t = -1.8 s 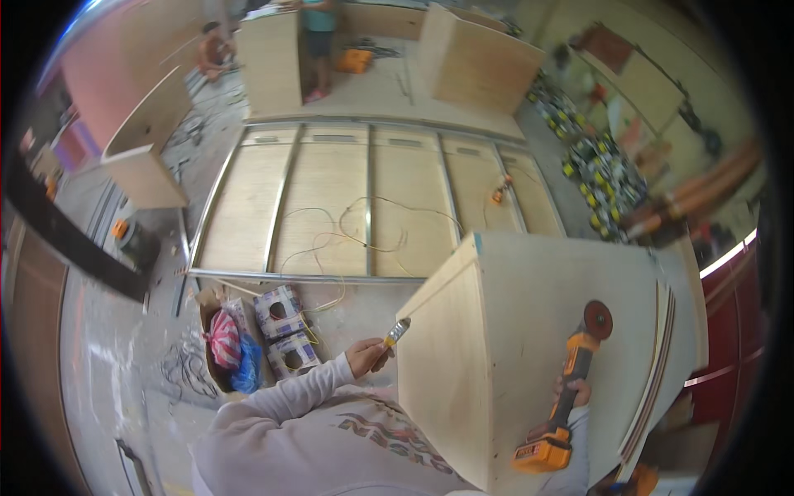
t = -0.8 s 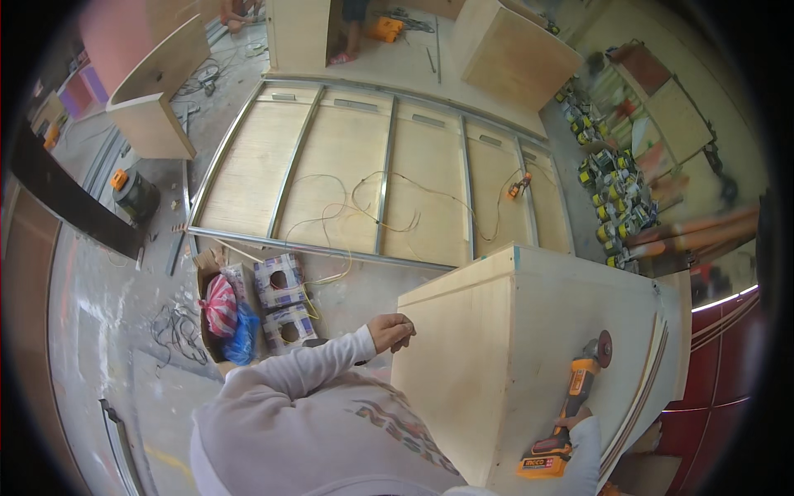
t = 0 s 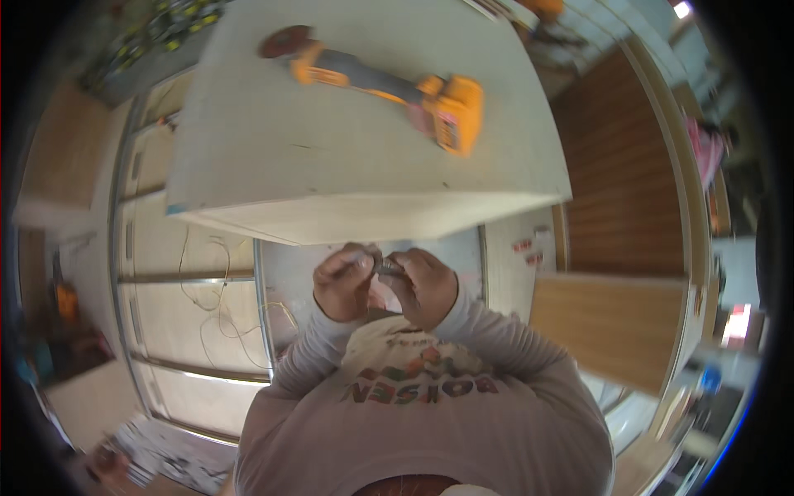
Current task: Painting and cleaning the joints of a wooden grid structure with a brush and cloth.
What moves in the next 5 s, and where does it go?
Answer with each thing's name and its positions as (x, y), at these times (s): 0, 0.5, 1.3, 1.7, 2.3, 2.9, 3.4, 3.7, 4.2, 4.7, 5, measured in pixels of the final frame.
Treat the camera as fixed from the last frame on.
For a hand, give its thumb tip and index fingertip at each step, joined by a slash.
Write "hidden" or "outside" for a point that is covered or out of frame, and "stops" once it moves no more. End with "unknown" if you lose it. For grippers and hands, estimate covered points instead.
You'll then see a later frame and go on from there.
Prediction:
yellow-handled paintbrush: (386, 268) (591, 293) (626, 280) (625, 238) (622, 159) (618, 95) (584, 48) (570, 32) (566, 30) (580, 35) (581, 17)
left hand: (363, 263)/(370, 254) (588, 273)/(594, 267) (625, 274)/(629, 267) (623, 231)/(624, 225) (618, 155)/(617, 149) (616, 90)/(614, 88) (575, 38)/(576, 42) (561, 29)/(559, 31) (569, 37)/(565, 38) (583, 39)/(578, 43) (581, 17)/(581, 32)
right hand: (387, 279)/(391, 258) (584, 296)/(587, 284) (628, 281)/(622, 278) (626, 237)/(618, 237) (623, 162)/(619, 163) (616, 95)/(611, 95) (585, 50)/(579, 47) (567, 28)/(563, 26) (569, 23)/(566, 26) (583, 29)/(579, 29) (584, 13)/(582, 10)

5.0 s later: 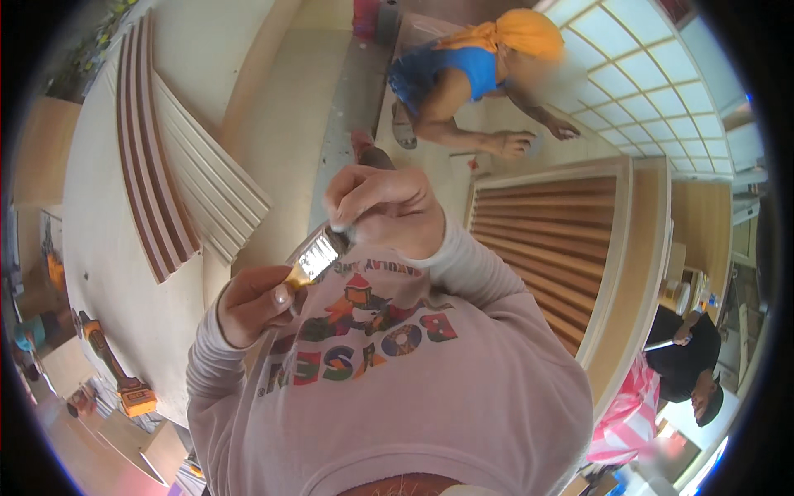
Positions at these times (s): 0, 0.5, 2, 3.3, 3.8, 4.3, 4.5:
yellow-handled paintbrush: (305, 270) (258, 58) outside hidden hidden (639, 129) (656, 150)
left hand: (288, 286)/(300, 309) (241, 65)/(255, 111) outside (491, 14)/(491, 11) (536, 35)/(532, 30) (640, 130)/(639, 133) (655, 149)/(653, 151)
right hand: (353, 232)/(341, 225) (280, 17)/(270, 26) outside (534, 36)/(533, 41) (583, 113)/(581, 121) (647, 124)/(638, 122) (661, 147)/(654, 142)

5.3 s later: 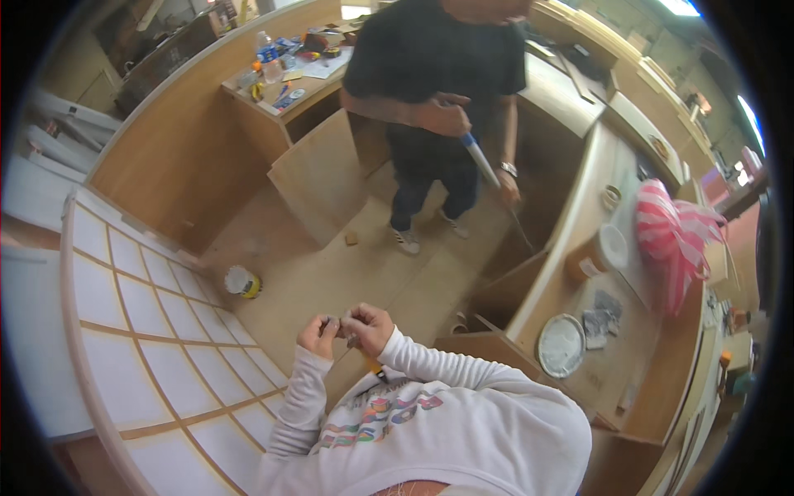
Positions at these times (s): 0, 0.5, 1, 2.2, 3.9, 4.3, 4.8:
yellow-handled paintbrush: (356, 343) (335, 265) (346, 254) (321, 275) (225, 244) (216, 234) (226, 253)
left hand: (335, 321)/(335, 321) (323, 260)/(324, 264) (310, 262)/(307, 267) (249, 335)/(248, 331) (213, 272)/(209, 266) (207, 254)/(204, 253) (231, 281)/(232, 282)
right hand: (344, 321)/(345, 323) (328, 271)/(329, 253) (339, 252)/(349, 249) (317, 289)/(317, 284) (227, 238)/(227, 239) (217, 229)/(216, 231) (224, 250)/(223, 249)

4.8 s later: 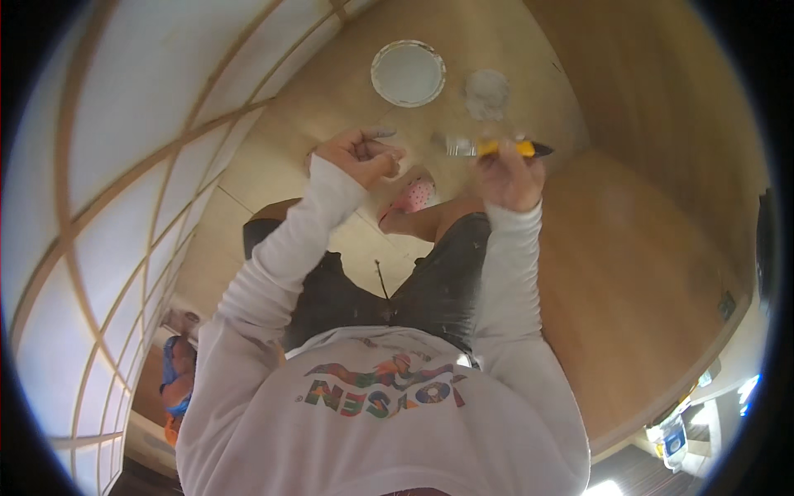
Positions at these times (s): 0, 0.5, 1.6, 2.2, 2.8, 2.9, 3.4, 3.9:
yellow-handled paintbrush: (489, 148) (417, 59) (427, 54) (412, 85) (436, 93) (453, 83) (503, 83) (509, 65)
left hand: (389, 168)/(390, 150) (363, 235)/(353, 224) (420, 187)/(414, 182) (412, 185)/(409, 175) (391, 170)/(392, 150) (390, 170)/(392, 148) (375, 146)/(369, 141) (365, 101)/(370, 92)
right hand: (500, 146)/(504, 134) (415, 62)/(418, 52) (429, 58)/(431, 46) (417, 86)/(419, 75) (442, 92)/(444, 86) (460, 87)/(464, 81) (513, 98)/(519, 95) (522, 78)/(528, 74)

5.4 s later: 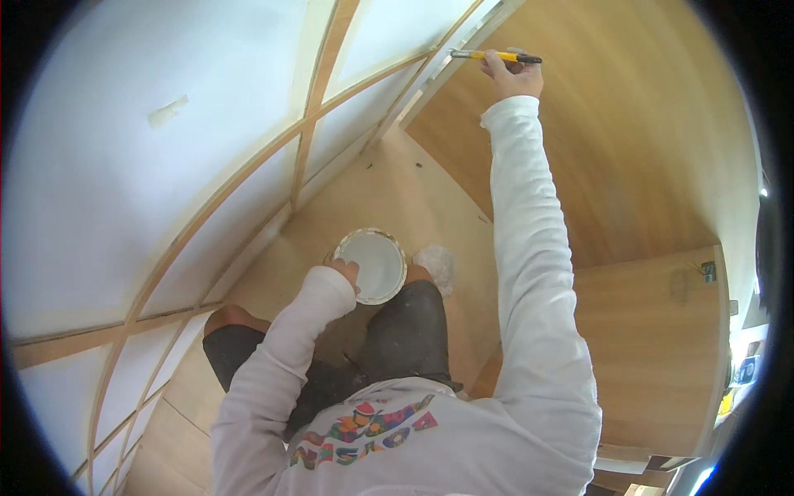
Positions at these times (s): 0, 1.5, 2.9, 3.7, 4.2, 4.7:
yellow-handled paintbrush: (491, 56) (481, 46) (468, 37) (450, 40) (422, 49) (469, 39)
right hand: (490, 52)/(508, 52) (482, 40)/(494, 41) (461, 33)/(477, 31) (443, 36)/(460, 32) (427, 49)/(442, 36) (466, 38)/(482, 35)

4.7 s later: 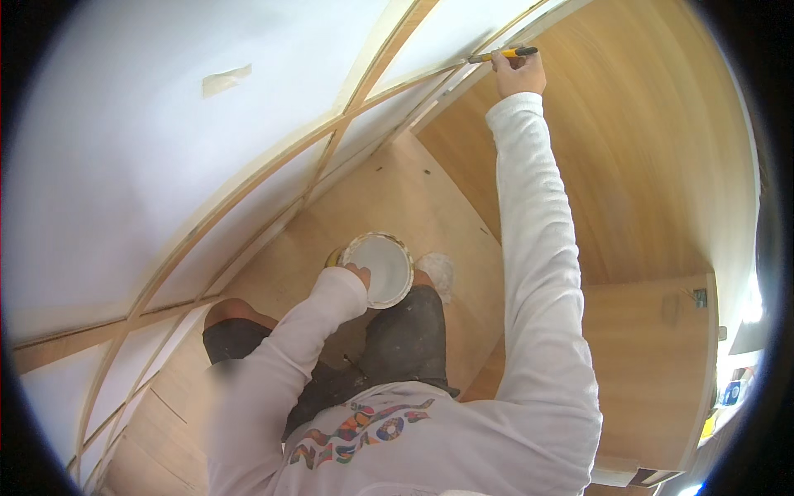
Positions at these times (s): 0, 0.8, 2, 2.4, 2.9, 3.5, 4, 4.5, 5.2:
yellow-handled paintbrush: (498, 55) (488, 55) (416, 68) (427, 67) (399, 222) (376, 257) (388, 253) (356, 229) (349, 238)
white cloth rag: (435, 274) (435, 274) (435, 274) (435, 274) (432, 269) (428, 265) (443, 244) (411, 214) (450, 70)
left hand: (357, 295)/(357, 282) (356, 294)/(358, 282) (353, 296)/(354, 285) (354, 293)/(355, 283) (391, 255)/(404, 259) (389, 255)/(389, 256) (409, 262)/(400, 256) (391, 234)/(381, 224) (378, 248)/(369, 246)
right hand: (495, 53)/(510, 52) (485, 53)/(500, 52) (414, 70)/(433, 60) (427, 64)/(446, 54) (403, 250)/(414, 228) (434, 266)/(445, 258) (452, 252)/(459, 250) (424, 211)/(434, 187) (452, 65)/(460, 60)

